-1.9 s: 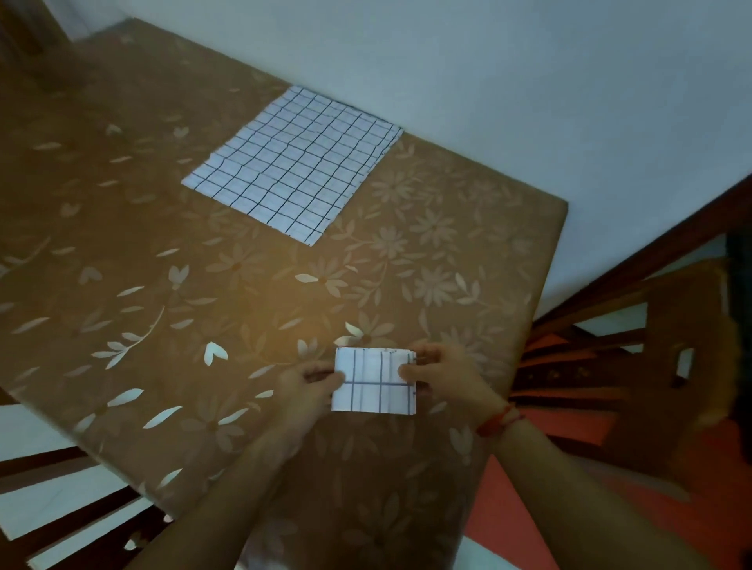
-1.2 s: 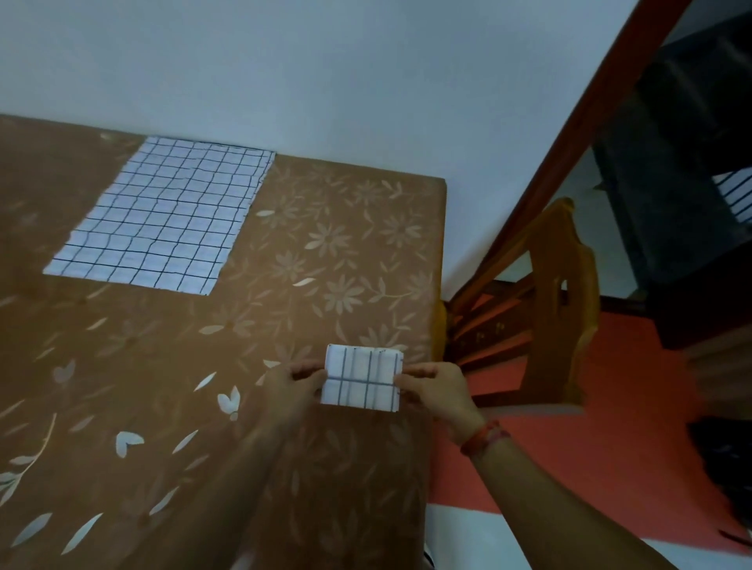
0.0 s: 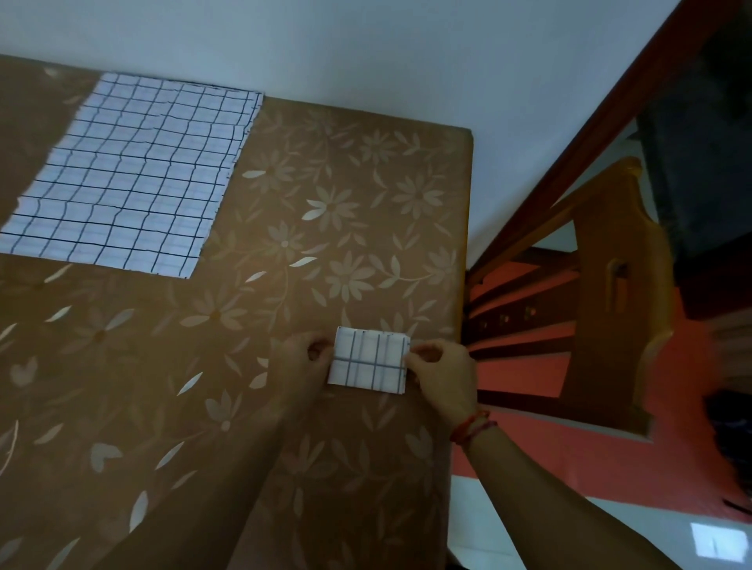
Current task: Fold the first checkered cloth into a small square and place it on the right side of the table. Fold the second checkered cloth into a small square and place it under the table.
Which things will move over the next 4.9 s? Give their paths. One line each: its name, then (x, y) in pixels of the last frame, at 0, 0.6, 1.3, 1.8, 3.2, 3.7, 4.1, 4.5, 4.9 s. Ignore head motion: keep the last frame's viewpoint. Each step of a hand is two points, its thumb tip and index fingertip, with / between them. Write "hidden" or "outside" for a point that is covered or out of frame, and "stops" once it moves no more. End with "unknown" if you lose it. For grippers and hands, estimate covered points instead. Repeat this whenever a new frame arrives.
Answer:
small folded checkered cloth: (369, 360) (387, 351) (365, 360) (361, 360) (370, 361) (363, 359) stops
left hand: (328, 342)/(331, 337) (339, 370)/(345, 334) (331, 369)/(338, 334) (322, 339)/(340, 337) (314, 354)/(334, 350) (300, 363)/(311, 348) (231, 447)/(206, 393) (130, 560)/(66, 503) outside
right hand: (406, 355)/(408, 351) (346, 363)/(347, 329) (392, 374)/(398, 338) (394, 353)/(393, 323) (421, 355)/(402, 364) (414, 355)/(399, 364) (329, 387)/(344, 328) (251, 465)/(222, 384) outside

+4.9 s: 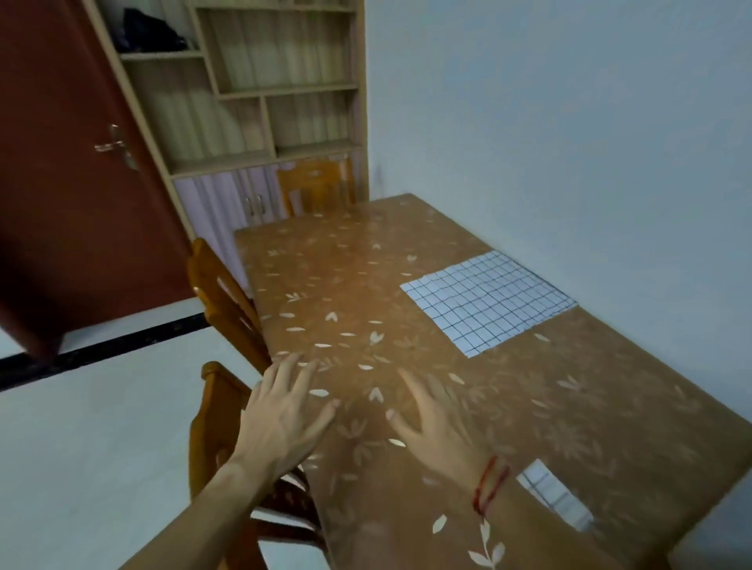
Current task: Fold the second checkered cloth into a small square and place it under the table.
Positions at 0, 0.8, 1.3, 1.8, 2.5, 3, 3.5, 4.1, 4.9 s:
left hand: (337, 396)/(320, 362) (43, 433)/(29, 409) outside (83, 294)/(77, 278) (255, 233)/(263, 223) (300, 236)/(318, 232) (325, 241)/(347, 242) (385, 275)/(398, 273) (401, 293)/(411, 289)
right hand: (392, 408)/(399, 364) (109, 414)/(123, 367) (57, 360)/(78, 326) (136, 276)/(151, 259) (299, 244)/(319, 233) (326, 254)/(349, 253) (344, 269)/(368, 271) (402, 301)/(419, 304) (421, 320)/(440, 329)

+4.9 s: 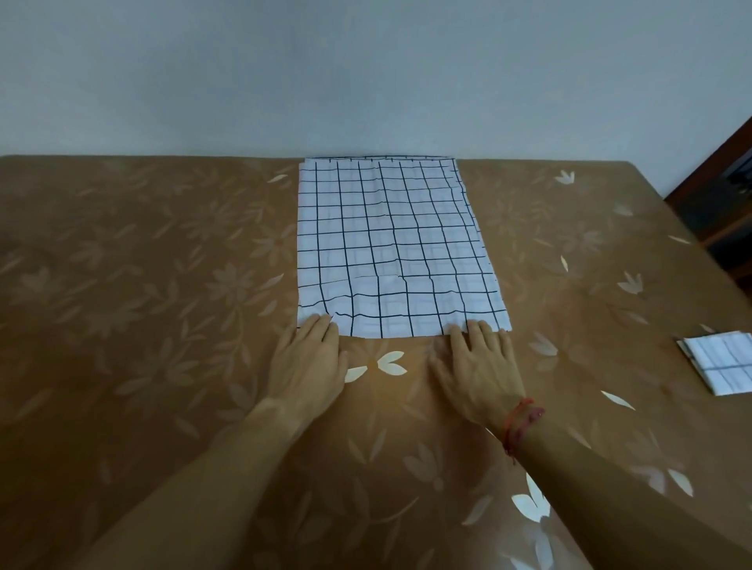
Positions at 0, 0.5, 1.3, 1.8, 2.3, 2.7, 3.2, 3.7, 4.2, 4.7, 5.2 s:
white checkered cloth: (392, 246) (386, 263) (315, 430) outside outside (286, 538) (287, 517) (282, 513) stops
left hand: (342, 349)/(335, 323) (294, 343)/(311, 324) outside outside outside outside/(51, 530) outside outside outside outside outside
right hand: (436, 351)/(451, 329) (463, 359)/(461, 330) (495, 530)/(503, 530) outside outside (417, 498)/(428, 499) (407, 449)/(403, 448) outside/(345, 527) outside outside outside

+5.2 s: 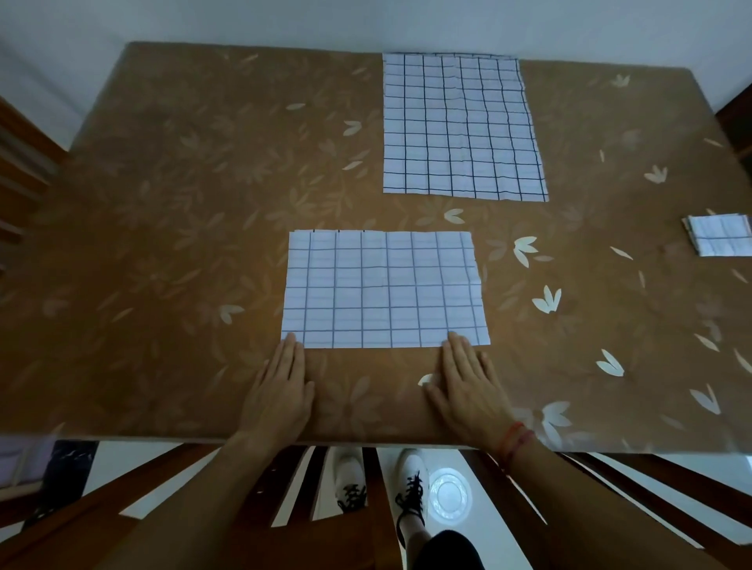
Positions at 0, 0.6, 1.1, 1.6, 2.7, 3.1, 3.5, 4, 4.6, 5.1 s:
white checkered cloth: (383, 288) (383, 288) (382, 289) (385, 288) hidden hidden (396, 327) (395, 312) stops
left hand: (310, 375)/(295, 340) (329, 352)/(318, 322) (391, 324)/(380, 288) (391, 324)/(379, 286) unknown
right hand: (430, 379)/(448, 342) (454, 364)/(476, 348) (462, 291)/(477, 276) (470, 257)/(470, 270) unknown

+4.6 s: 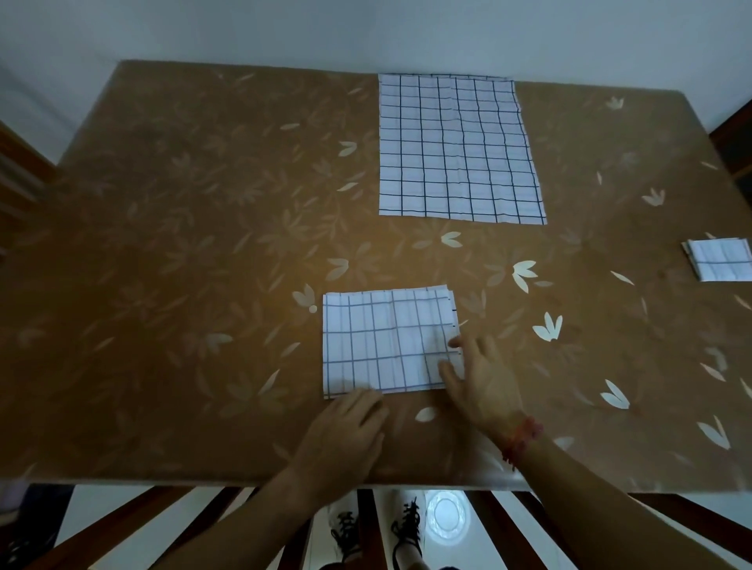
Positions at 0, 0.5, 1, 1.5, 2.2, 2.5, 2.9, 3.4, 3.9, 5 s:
white checkered cloth: (391, 341) (393, 342) (393, 342) (394, 343) (394, 343) (393, 342) (393, 343) (395, 342) (423, 334) (403, 387)
left hand: (382, 430)/(387, 410) (378, 433)/(378, 400) (348, 445)/(341, 397) (346, 436)/(337, 401) (340, 436)/(336, 400) (339, 432)/(337, 398) (339, 433)/(338, 399) (336, 431)/(339, 398) (370, 408)/(367, 363) (347, 422)/(359, 400)
right hand: (443, 359)/(451, 343) (396, 428)/(405, 392) (335, 441)/(351, 393) (392, 444)/(402, 397) (442, 387)/(447, 364) (456, 331)/(455, 340) (448, 317)/(450, 329) (438, 326)/(444, 327) (463, 349)/(471, 357) (455, 413)/(451, 392)

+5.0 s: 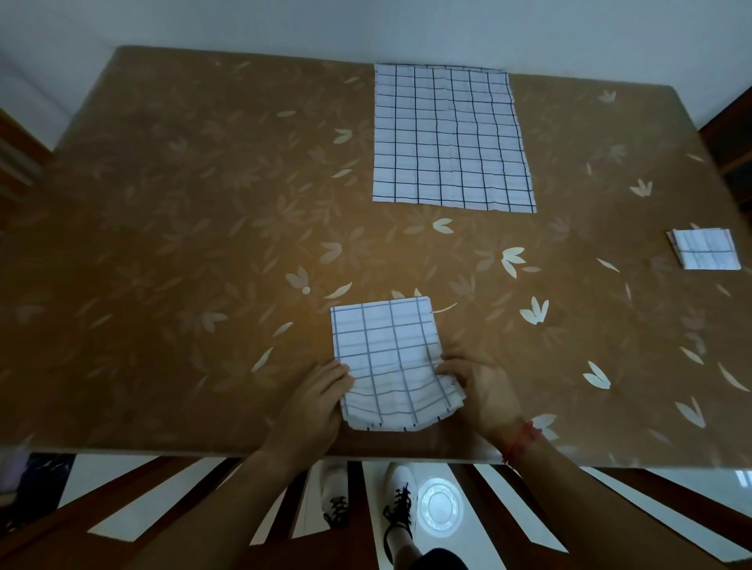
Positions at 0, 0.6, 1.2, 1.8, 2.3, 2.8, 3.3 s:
white checkered cloth: (392, 364) (388, 337) (383, 332) stops
left hand: (337, 396)/(350, 376) (337, 363)/(335, 365) (336, 354)/(336, 317) (342, 355)/(337, 312) (345, 358)/(337, 308) stops
right hand: (442, 390)/(438, 370) (430, 352)/(439, 341) (403, 347)/(409, 316) (338, 410)/(355, 363) (410, 400)/(431, 360) (413, 351)/(419, 321) (395, 322)/(396, 294)

